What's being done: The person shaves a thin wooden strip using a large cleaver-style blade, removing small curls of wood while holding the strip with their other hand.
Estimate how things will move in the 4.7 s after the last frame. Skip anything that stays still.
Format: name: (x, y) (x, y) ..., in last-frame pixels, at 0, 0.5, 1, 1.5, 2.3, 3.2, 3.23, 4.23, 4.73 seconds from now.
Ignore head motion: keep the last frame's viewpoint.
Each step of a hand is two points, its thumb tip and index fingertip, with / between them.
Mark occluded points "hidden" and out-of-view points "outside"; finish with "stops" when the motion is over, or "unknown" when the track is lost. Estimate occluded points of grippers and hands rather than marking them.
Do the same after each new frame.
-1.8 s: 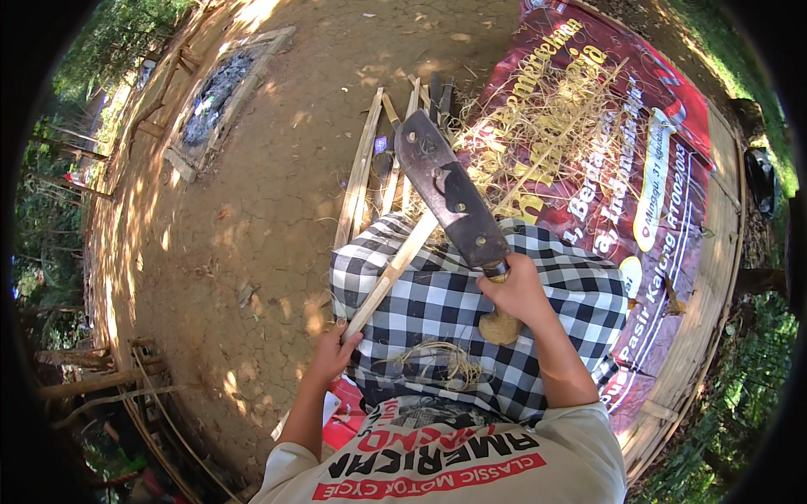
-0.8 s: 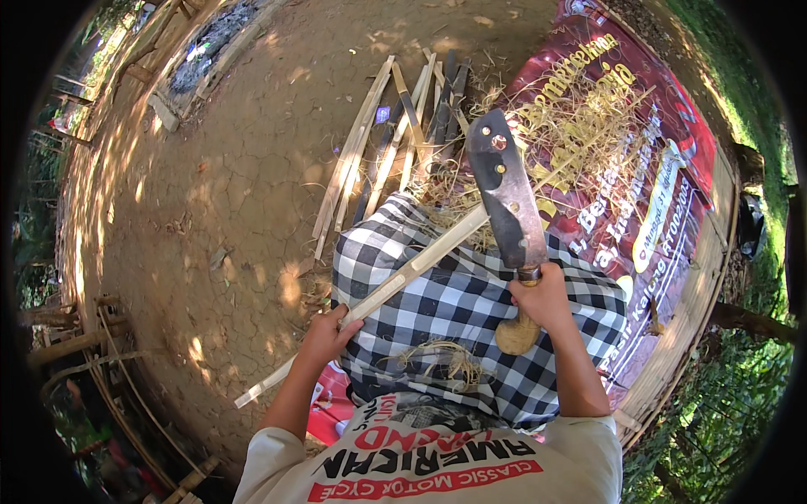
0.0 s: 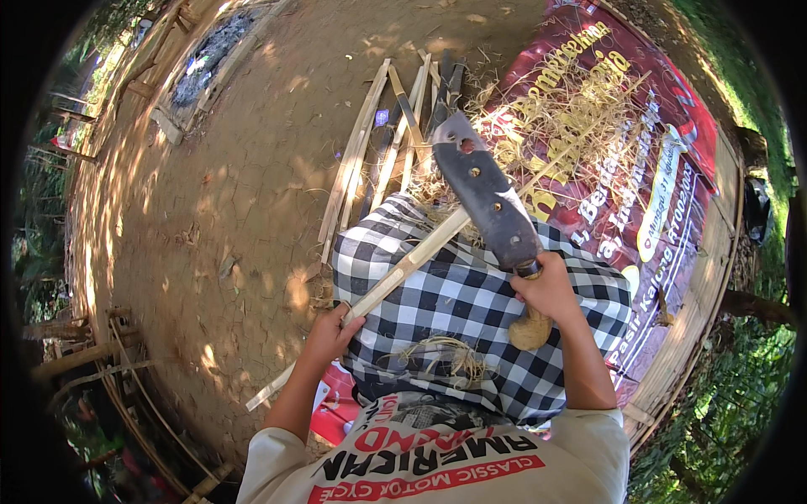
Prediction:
large cleaver with wooden handle: (493, 212) (467, 237) (497, 209) (421, 272) (489, 238) (649, 257) (650, 257) (668, 266) (505, 298)
long thin wooden strip: (390, 282) (386, 281) (384, 277) (383, 279) (399, 272) (552, 300) (553, 301) (557, 194) (622, 217)
left hand: (362, 320)/(350, 321) (360, 318)/(349, 319) (360, 316)/(350, 316) (357, 316)/(348, 317) (379, 316)/(368, 312) (484, 213)/(477, 192) (477, 214)/(467, 184) (460, 326)/(443, 337) (475, 337)/(461, 356)
right hand: (514, 279)/(518, 275) (500, 288)/(505, 281) (503, 286)/(505, 281) (467, 319)/(477, 304) (487, 314)/(495, 306) (573, 298)/(579, 299) (574, 298)/(580, 300) (612, 307)/(619, 303) (582, 323)/(604, 300)

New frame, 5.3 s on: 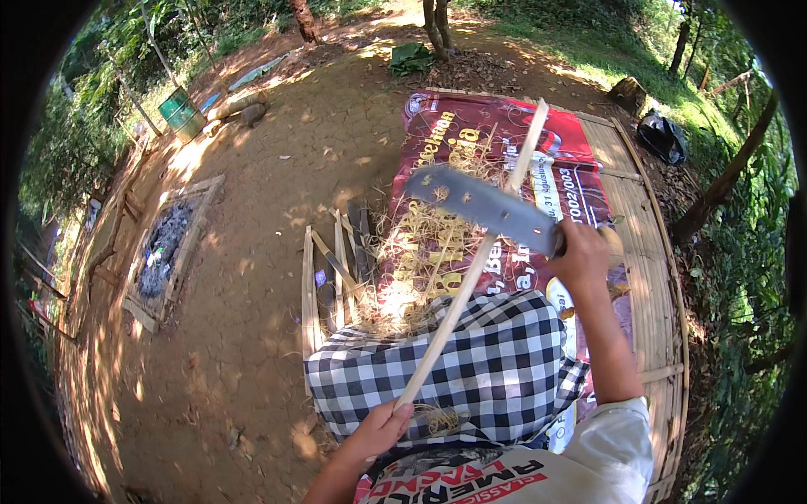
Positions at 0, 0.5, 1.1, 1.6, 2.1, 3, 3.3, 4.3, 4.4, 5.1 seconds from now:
large cleaver with wooden handle: (499, 214) (430, 333) (459, 306) (455, 322) (454, 316) (469, 301) (417, 347) (471, 265) (450, 296) (460, 281)
long thin wooden strip: (472, 277) (477, 282) (463, 274) (459, 290) (457, 286) (430, 276) (439, 284) (450, 297) (448, 278) (464, 268)
left hand: (411, 405)/(410, 421) (421, 395)/(423, 412) (417, 398)/(419, 414) (413, 407)/(415, 422) (412, 404)/(416, 419) (388, 417)/(392, 430) (395, 415)/(398, 427) (398, 427)/(403, 439) (398, 418)/(404, 430) (410, 397)/(411, 414)
right hand: (557, 249)/(561, 237) (497, 324)/(496, 309) (520, 300)/(519, 291) (513, 318)/(515, 309) (506, 319)/(507, 310) (513, 299)/(516, 288) (481, 346)/(482, 334) (517, 295)/(522, 278) (503, 315)/(505, 296) (481, 346)/(487, 341)

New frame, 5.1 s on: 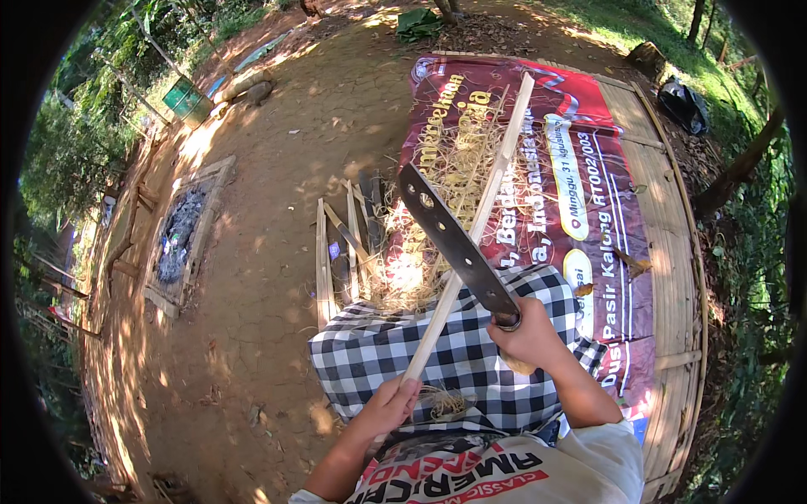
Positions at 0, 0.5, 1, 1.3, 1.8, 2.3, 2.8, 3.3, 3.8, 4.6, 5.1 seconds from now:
large cleaver with wooden handle: (467, 258) (497, 257) (518, 253) (501, 237) (431, 281) (431, 302) (466, 285) (463, 291) (531, 255) (511, 263) (513, 264)
long thin wooden strip: (473, 242) (469, 278) (470, 300) (454, 279) (463, 268) (455, 279) (461, 279) (472, 254) (489, 255) (508, 269) (503, 303)
left hand: (413, 381)/(415, 398) (399, 388)/(393, 386) (378, 393)/(368, 397) (369, 376)/(360, 375) (369, 371)/(361, 370) (391, 362)/(383, 361) (413, 354)/(403, 356) (420, 344)/(413, 348) (431, 346)/(440, 360) (438, 356)/(438, 374) (416, 334)/(412, 346)
right hand: (488, 330)/(495, 325) (503, 346)/(509, 331) (504, 345)/(512, 334) (487, 337)/(491, 326) (459, 354)/(460, 343) (455, 371)/(454, 357) (465, 370)/(467, 359) (473, 368)/(474, 358) (489, 314)/(500, 310) (466, 331)/(473, 320) (462, 335)/(469, 319)

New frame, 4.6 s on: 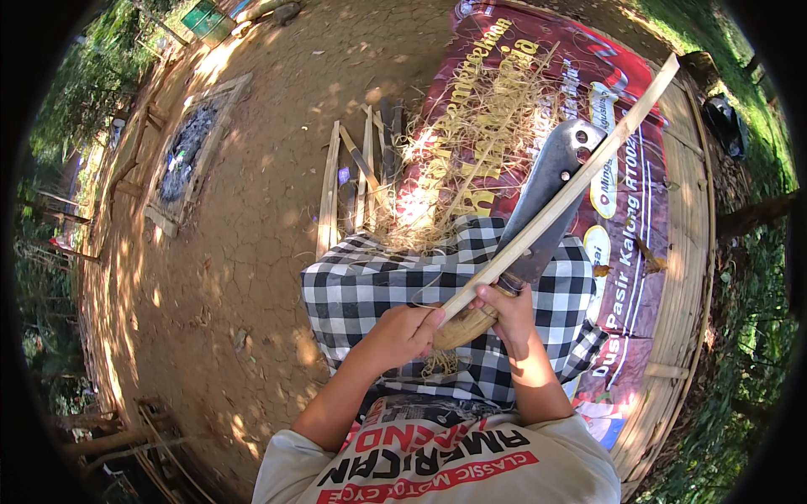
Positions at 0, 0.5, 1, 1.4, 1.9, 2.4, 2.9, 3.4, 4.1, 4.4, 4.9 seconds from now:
large cleaver with wooden handle: (540, 224) (540, 225) (550, 228) (571, 224) (587, 222) (565, 183) (347, 274) (356, 285) (377, 276) (386, 274) (385, 273)
long thin wooden strip: (535, 229) (521, 266) (525, 265) (522, 268) (528, 264) (415, 178) (402, 178) (402, 194) (405, 194) (411, 194) (404, 196)
left hand: (441, 311)/(437, 330) (421, 282)/(414, 295) (330, 275)/(300, 244) (340, 377)/(335, 338) (358, 375)/(341, 384) (344, 343)/(346, 370) (344, 341)/(349, 368) (354, 349)/(357, 369) stops
right hand: (476, 288)/(486, 278) (471, 292)/(480, 275) (485, 290)/(495, 272) (514, 268)/(520, 255) (555, 239)/(555, 237) (506, 242)/(519, 243) (406, 284)/(406, 271) (407, 275)/(404, 266) (425, 254)/(423, 249) (437, 250)/(434, 246) (439, 264)/(436, 260)

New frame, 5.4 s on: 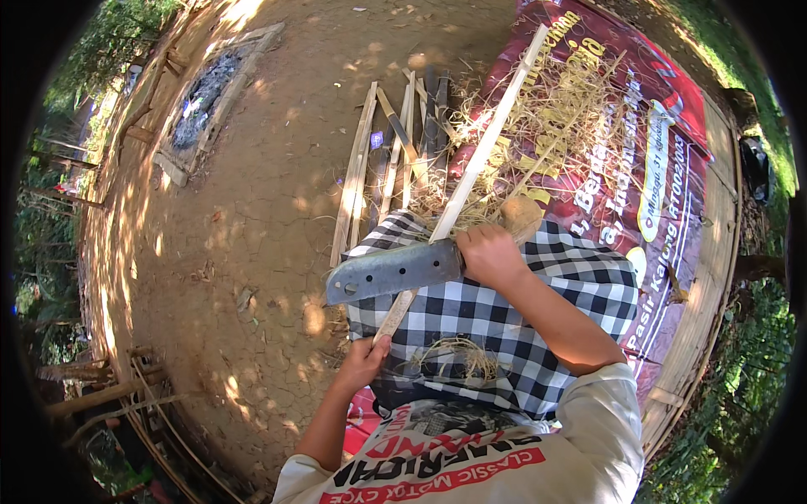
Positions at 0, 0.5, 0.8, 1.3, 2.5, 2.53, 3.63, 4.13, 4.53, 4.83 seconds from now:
large cleaver with wooden handle: (411, 266) (575, 146) (541, 160) (447, 207) (479, 193) (479, 192) (479, 147) (460, 188) (459, 179) (452, 195)
long thin wooden strip: (468, 180) (477, 174) (475, 166) (474, 171) (497, 174) (496, 172) (463, 161) stops
left hand: (387, 337)/(383, 358) (387, 337)/(383, 359) (385, 336)/(381, 360) (383, 333)/(375, 360) (372, 328)/(367, 353) (372, 326)/(366, 352) (373, 316)/(367, 344) stops
right hand: (472, 248)/(473, 246) (597, 192)/(602, 188) (570, 201)/(580, 194) (504, 244)/(504, 231) (532, 230)/(531, 209) (532, 229)/(532, 207) (512, 222)/(515, 211) (505, 235)/(504, 220) (508, 234)/(508, 223) (504, 240)/(506, 228)

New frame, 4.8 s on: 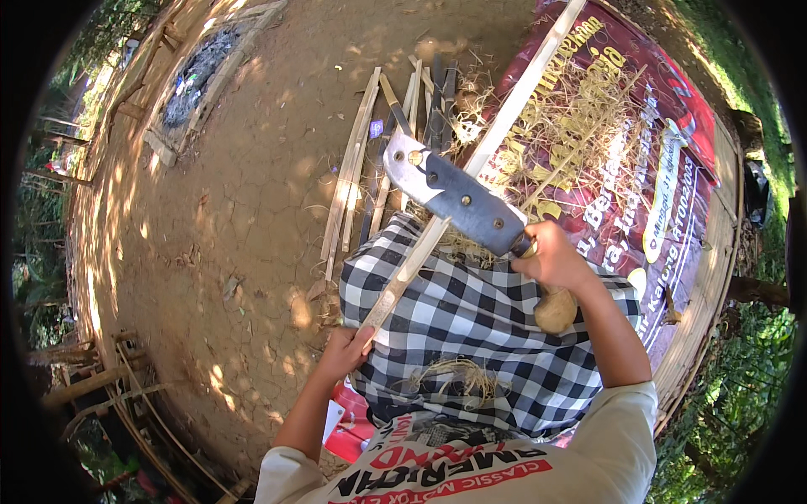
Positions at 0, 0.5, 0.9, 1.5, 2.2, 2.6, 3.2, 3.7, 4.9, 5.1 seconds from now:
large cleaver with wooden handle: (467, 205) (475, 204) (454, 238) (477, 202) (466, 214) (439, 260) (480, 214) (432, 263) (432, 263) (461, 232)
right hand: (517, 261)/(520, 246) (508, 270)/(515, 257) (505, 279)/(512, 264) (499, 280)/(506, 268) (498, 286)/(498, 274) (481, 316)/(487, 305) (493, 288)/(500, 279) (478, 328)/(478, 319) (468, 325)/(473, 313) (477, 306)/(479, 296)

